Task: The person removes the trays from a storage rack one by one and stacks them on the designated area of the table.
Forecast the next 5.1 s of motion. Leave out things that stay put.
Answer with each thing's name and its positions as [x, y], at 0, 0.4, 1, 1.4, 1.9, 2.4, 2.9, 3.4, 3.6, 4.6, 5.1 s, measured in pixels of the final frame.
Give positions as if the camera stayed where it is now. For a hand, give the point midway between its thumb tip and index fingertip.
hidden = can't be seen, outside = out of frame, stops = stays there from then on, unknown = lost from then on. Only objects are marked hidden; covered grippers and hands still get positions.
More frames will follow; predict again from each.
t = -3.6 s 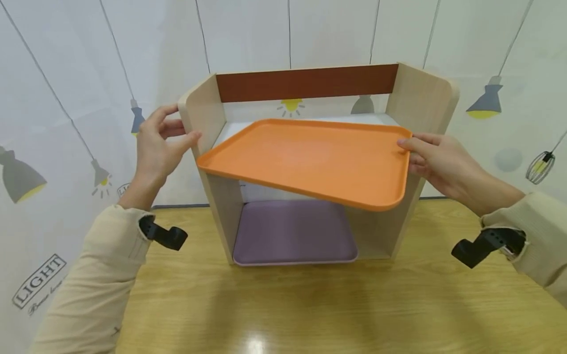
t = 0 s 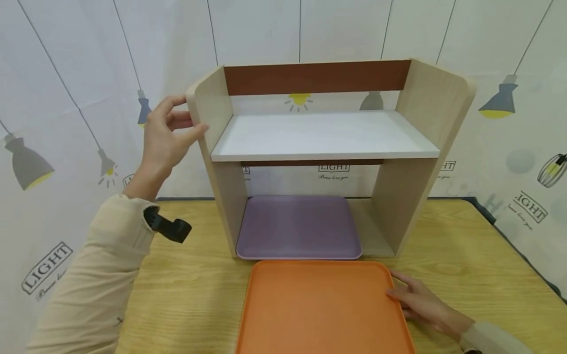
purple tray: [299, 227] [299, 227] [299, 227] [299, 227] [299, 227] [298, 227] [299, 229] [303, 234] [305, 237] [311, 246] [311, 247]
right hand: [383, 274] [379, 272] [375, 272] [376, 265] [360, 243] [354, 239] [356, 242] [358, 253] [359, 258] [361, 273] [368, 250]

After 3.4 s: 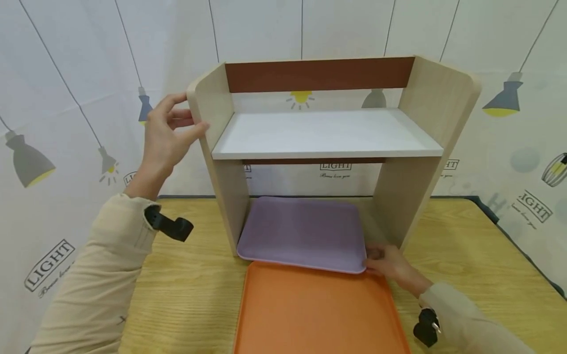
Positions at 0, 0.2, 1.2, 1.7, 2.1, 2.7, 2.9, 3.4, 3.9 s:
purple tray: [304, 233] [306, 236] [312, 244] [312, 245] [313, 246] [314, 251] stops
right hand: [359, 252] [360, 257] [362, 272] [370, 249] [365, 248] [370, 254] [367, 254] [370, 246] [376, 242]

